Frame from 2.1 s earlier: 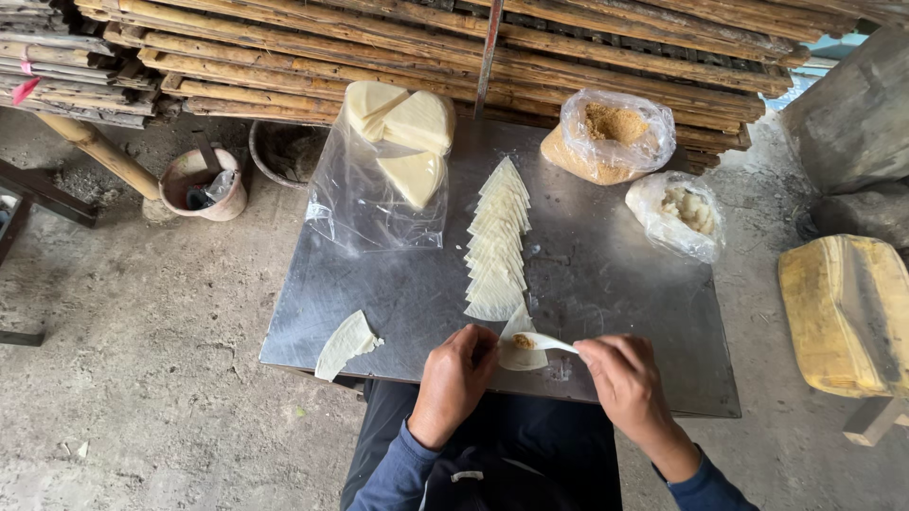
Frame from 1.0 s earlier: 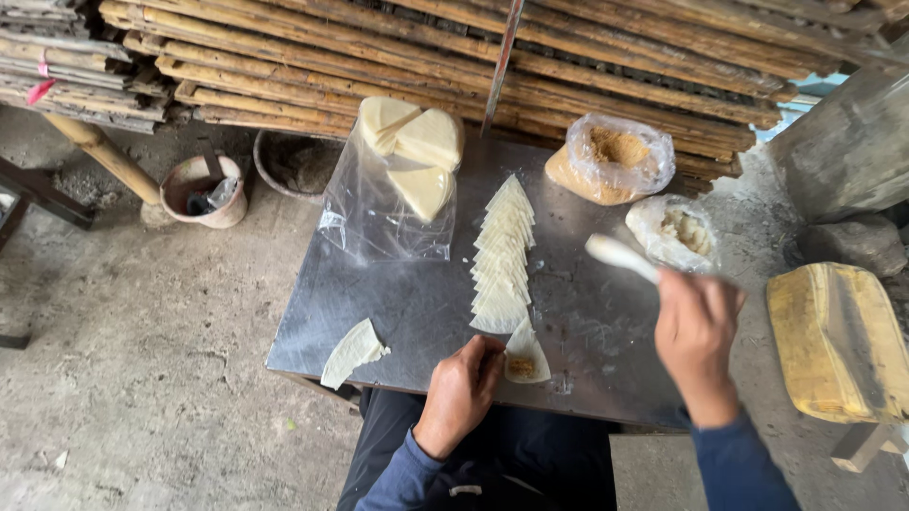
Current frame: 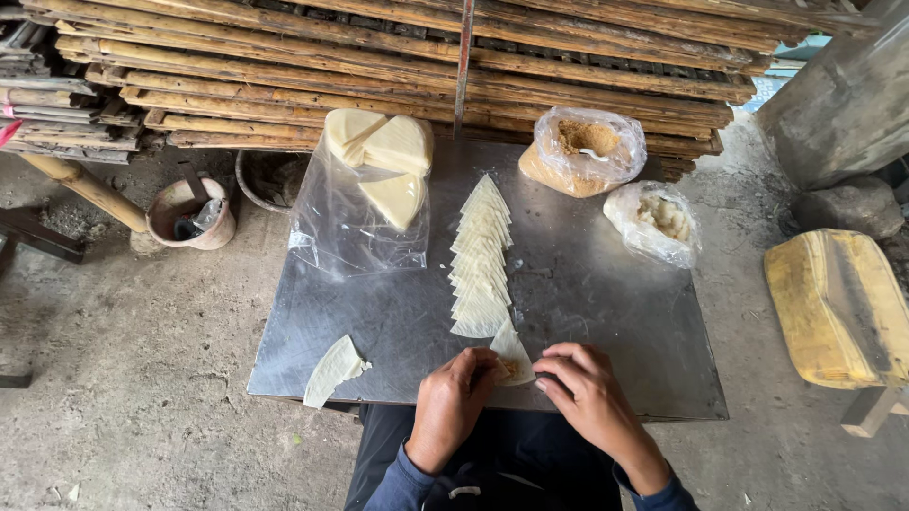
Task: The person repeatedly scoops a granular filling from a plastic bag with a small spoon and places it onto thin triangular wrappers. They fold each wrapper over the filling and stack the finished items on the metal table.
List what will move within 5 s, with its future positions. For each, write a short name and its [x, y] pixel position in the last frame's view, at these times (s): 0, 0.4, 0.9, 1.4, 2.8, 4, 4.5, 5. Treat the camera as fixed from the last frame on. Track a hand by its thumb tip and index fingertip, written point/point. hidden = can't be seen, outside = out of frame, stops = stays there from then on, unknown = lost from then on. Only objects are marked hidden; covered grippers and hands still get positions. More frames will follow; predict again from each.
thin triangular pastry wrapper: [511, 359] [509, 357] [502, 353] [503, 349] [503, 344] stops
left hand: [497, 371]/[489, 360] [496, 374]/[491, 363] [495, 373]/[491, 359] [497, 379]/[499, 365] [493, 357]/[497, 344] [495, 351]/[494, 342] [494, 355]/[492, 346] [497, 346]/[493, 336]
right hand: [538, 384]/[540, 369] [534, 379]/[529, 366] [517, 375]/[512, 358] [518, 380]/[512, 365] [513, 356]/[511, 347] [511, 372]/[507, 355] [508, 364]/[506, 341] [508, 355]/[506, 337]

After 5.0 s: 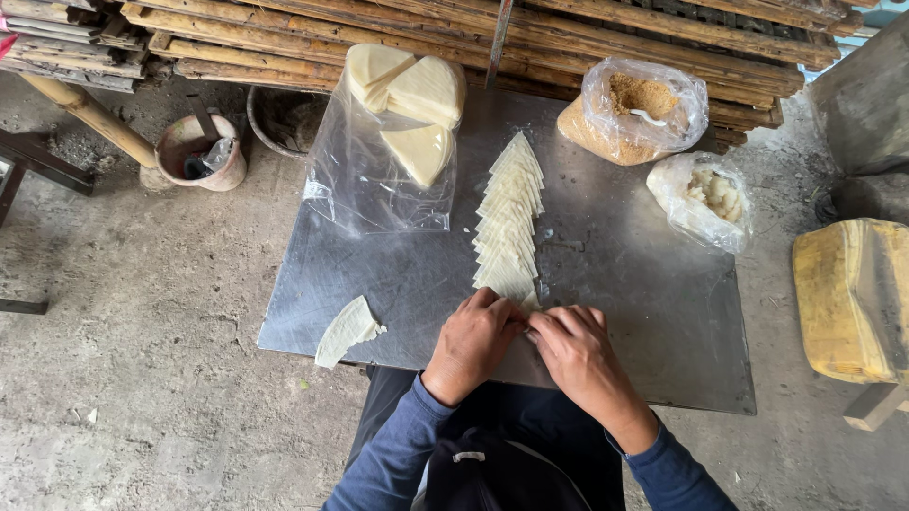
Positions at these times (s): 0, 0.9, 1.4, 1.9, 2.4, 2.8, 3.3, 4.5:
thin triangular pastry wrapper: [525, 319] [525, 311] [525, 317] [521, 342] [516, 312] [519, 309] [511, 450] hidden
left hand: [520, 326]/[517, 315] [513, 314]/[511, 304] [515, 323]/[510, 314] [515, 343]/[515, 325] [499, 331]/[501, 303] [495, 327]/[497, 299] [473, 308]/[468, 289] [485, 294]/[480, 287]
right hand: [532, 336]/[530, 317] [532, 322]/[532, 309] [533, 331]/[533, 315] [520, 369]/[529, 336] [511, 334]/[534, 275] [532, 319]/[532, 299] [526, 460]/[526, 445] [505, 303]/[507, 276]

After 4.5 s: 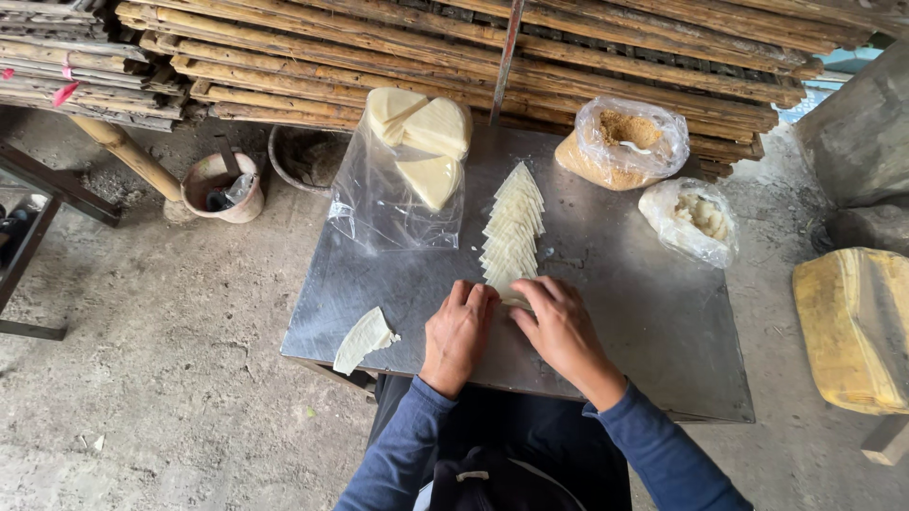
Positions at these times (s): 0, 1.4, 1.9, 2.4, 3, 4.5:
small white plastic spoon: [635, 148] [635, 148] [635, 148] [635, 148] [641, 133] [555, 337]
thin triangular pastry wrapper: [510, 290] [522, 319] [519, 330] [519, 342] stops
left hand: [495, 302]/[490, 295] [502, 330]/[494, 313] [496, 340]/[494, 328] [496, 345]/[489, 333] stops
right hand: [514, 309]/[515, 284] [532, 346]/[521, 325] [518, 374]/[526, 342] [644, 186]/[671, 150] [655, 138]/[656, 136] [598, 346]/[591, 340]

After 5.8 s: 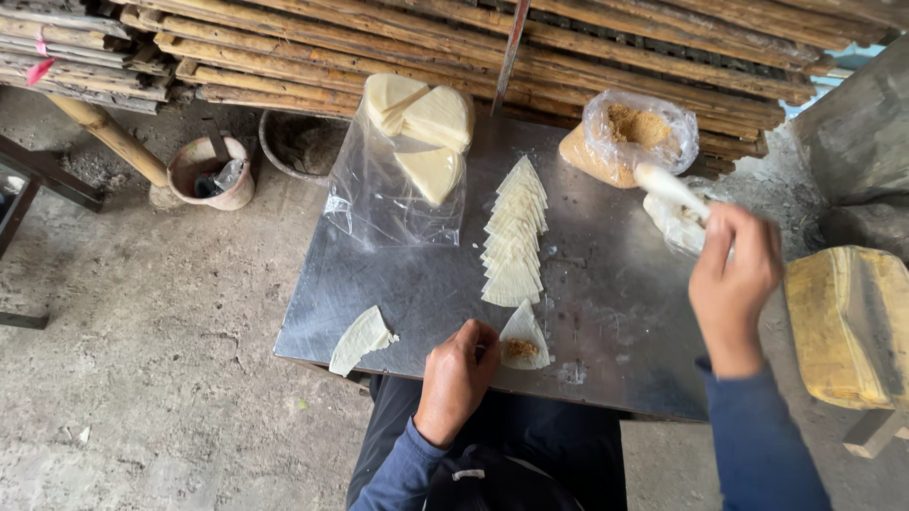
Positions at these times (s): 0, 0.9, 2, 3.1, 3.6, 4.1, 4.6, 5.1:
small white plastic spoon: [673, 192] [642, 135] stops
left hand: [496, 343]/[488, 338] [501, 343]/[497, 333] [510, 356]/[514, 342] [518, 364]/[517, 343] [514, 345]/[513, 335] [517, 346]/[521, 340] [517, 342]/[516, 327] [517, 355]/[516, 344]
right hand: [722, 228]/[717, 221] [558, 370]/[554, 352] [536, 359]/[529, 340] [535, 354]/[529, 338] [535, 348]/[535, 338] [536, 349]/[534, 342] [536, 352]/[534, 341] [531, 368]/[528, 353]

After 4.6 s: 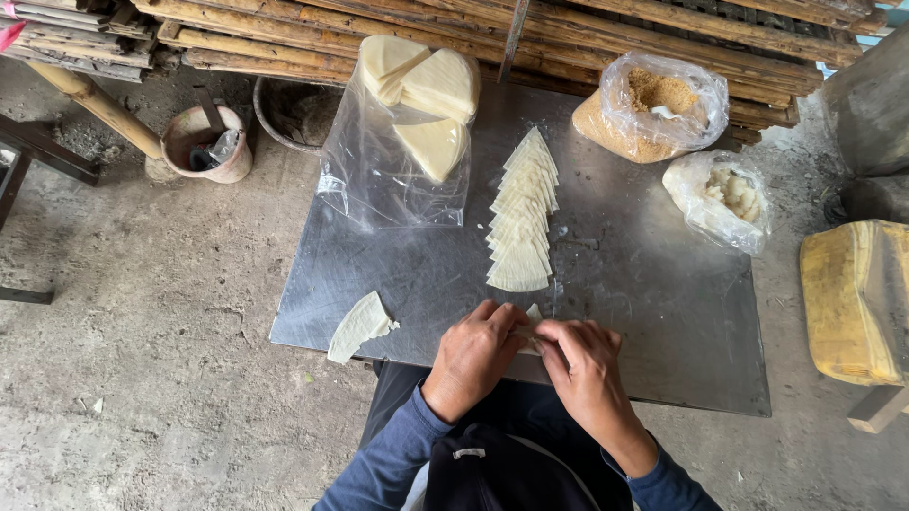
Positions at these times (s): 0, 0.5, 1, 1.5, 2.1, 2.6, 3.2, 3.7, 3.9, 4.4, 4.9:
thin triangular pastry wrapper: [531, 329] [533, 327] [532, 328] [532, 322] [529, 321] [530, 318] [530, 319] [527, 326] [523, 316] [532, 302] [531, 336]
left hand: [522, 337]/[521, 321] [521, 350]/[521, 339] [519, 346]/[517, 336] [522, 340]/[518, 330] [518, 330]/[514, 324] [521, 328]/[517, 318] [521, 325]/[521, 309] [510, 334]/[520, 304] [496, 312]/[499, 283] [492, 311]/[496, 286] [516, 349]/[508, 312]
right hand: [541, 346]/[540, 334] [536, 363]/[533, 347] [534, 357]/[536, 340] [531, 349]/[530, 334] [532, 341]/[532, 322] [535, 334]/[533, 317] [536, 335]/[536, 318] [527, 358]/[536, 320] [514, 342]/[537, 292] [540, 328]/[543, 292] [547, 342]/[540, 330]

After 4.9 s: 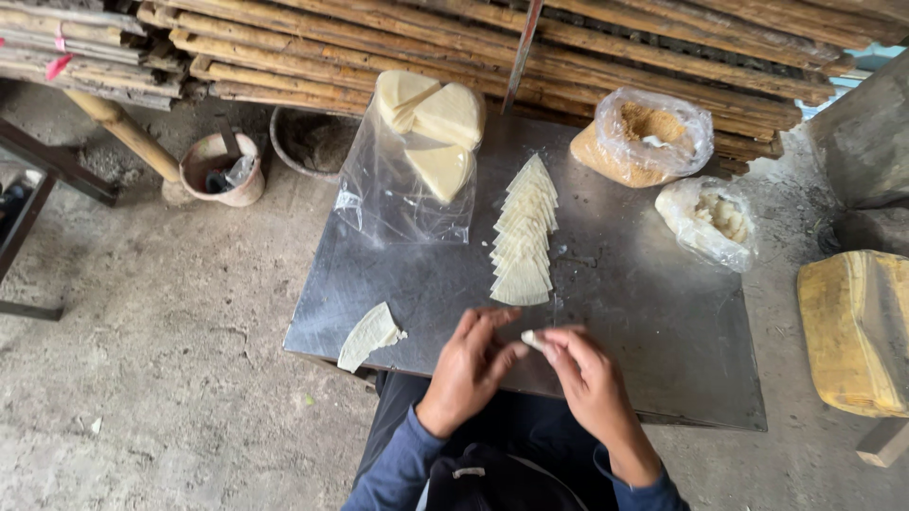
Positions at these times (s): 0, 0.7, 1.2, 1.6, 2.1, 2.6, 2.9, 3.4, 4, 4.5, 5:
thin triangular pastry wrapper: [534, 341] [551, 405] hidden hidden hidden hidden hidden hidden hidden hidden hidden
thin triangular pastry wrapper: [521, 285] [521, 285] [521, 285] [521, 285] [521, 285] [511, 268] [512, 269] [531, 266] [566, 268] [530, 315] [533, 326]
left hand: [520, 352]/[512, 316] [554, 413]/[539, 398] [486, 392]/[478, 383] [476, 344]/[468, 325] [496, 293]/[488, 287] [489, 287]/[488, 278] [494, 294]/[495, 280] [499, 291]/[501, 281] [505, 309]/[501, 293] [513, 324]/[504, 308] [514, 330]/[503, 316]
right hand: [549, 346]/[543, 335] [558, 419]/[551, 399] [538, 361]/[532, 353] [542, 478]/[539, 483] [514, 303]/[516, 288] [512, 286]/[514, 282] [518, 275]/[521, 273] [537, 268]/[538, 266] [573, 285]/[575, 273] [520, 353]/[521, 331] [664, 214]/[685, 186]

